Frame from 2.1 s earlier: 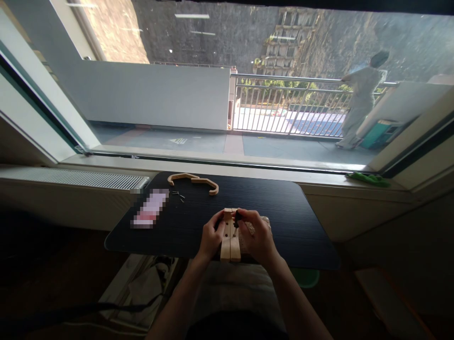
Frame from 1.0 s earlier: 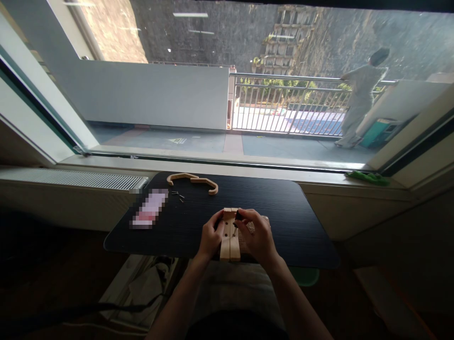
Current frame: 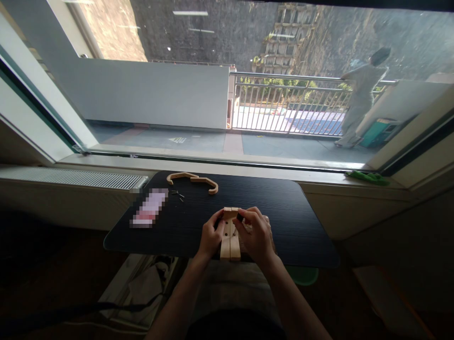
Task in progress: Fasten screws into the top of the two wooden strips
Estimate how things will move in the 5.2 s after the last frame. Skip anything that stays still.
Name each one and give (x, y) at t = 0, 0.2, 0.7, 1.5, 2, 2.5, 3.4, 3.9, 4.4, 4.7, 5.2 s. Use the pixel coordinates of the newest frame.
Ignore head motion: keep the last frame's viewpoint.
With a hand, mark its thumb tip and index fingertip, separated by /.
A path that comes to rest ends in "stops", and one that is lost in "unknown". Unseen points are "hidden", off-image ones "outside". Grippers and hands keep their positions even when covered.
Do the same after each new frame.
right hand: (237, 219)/(236, 214) (236, 217)/(233, 213) (241, 222)/(234, 211) (238, 222)/(231, 212) (236, 221)/(230, 215) (235, 220)/(230, 215) (241, 222)/(231, 209) (237, 223)/(225, 212) (237, 222)/(226, 212) (237, 222)/(229, 212) (237, 222)/(230, 212)

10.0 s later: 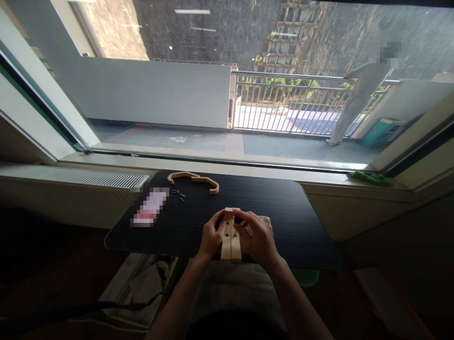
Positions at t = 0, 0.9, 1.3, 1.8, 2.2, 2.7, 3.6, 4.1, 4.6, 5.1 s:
right hand: (237, 223)/(230, 212) (239, 221)/(236, 209) (244, 224)/(237, 210) (242, 224)/(235, 210) (243, 224)/(237, 211) (242, 221)/(238, 207) (243, 222)/(235, 211) (242, 223)/(235, 213) (243, 221)/(240, 211) (240, 223)/(236, 214)

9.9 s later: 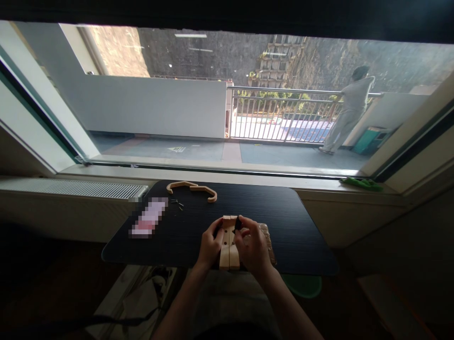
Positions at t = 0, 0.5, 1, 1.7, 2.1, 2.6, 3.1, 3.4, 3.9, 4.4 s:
small black screwdriver: (238, 225) (237, 225) (237, 224) (238, 225) (237, 224) (233, 228) (231, 231) (231, 232) (230, 233) (234, 236)
right hand: (239, 231)/(238, 219) (240, 230)/(237, 219) (240, 229)/(238, 221) (238, 227)/(237, 220) (238, 227)/(236, 220) (234, 228)/(229, 227) (229, 230)/(231, 226) (230, 228)/(231, 231) stops

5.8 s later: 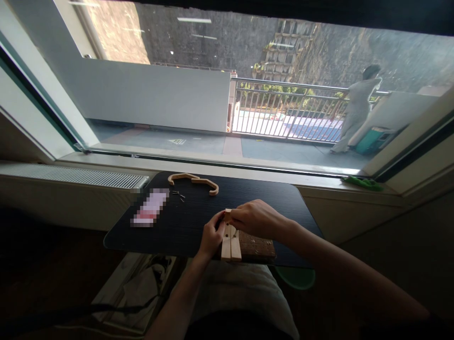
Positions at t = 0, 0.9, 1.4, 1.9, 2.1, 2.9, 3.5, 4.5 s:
right hand: (231, 222)/(232, 223) (230, 217)/(238, 221) (230, 214)/(239, 221) (230, 214)/(241, 221) (229, 216)/(236, 218) (235, 227)/(226, 224) (231, 226)/(230, 224) (230, 225)/(232, 222)

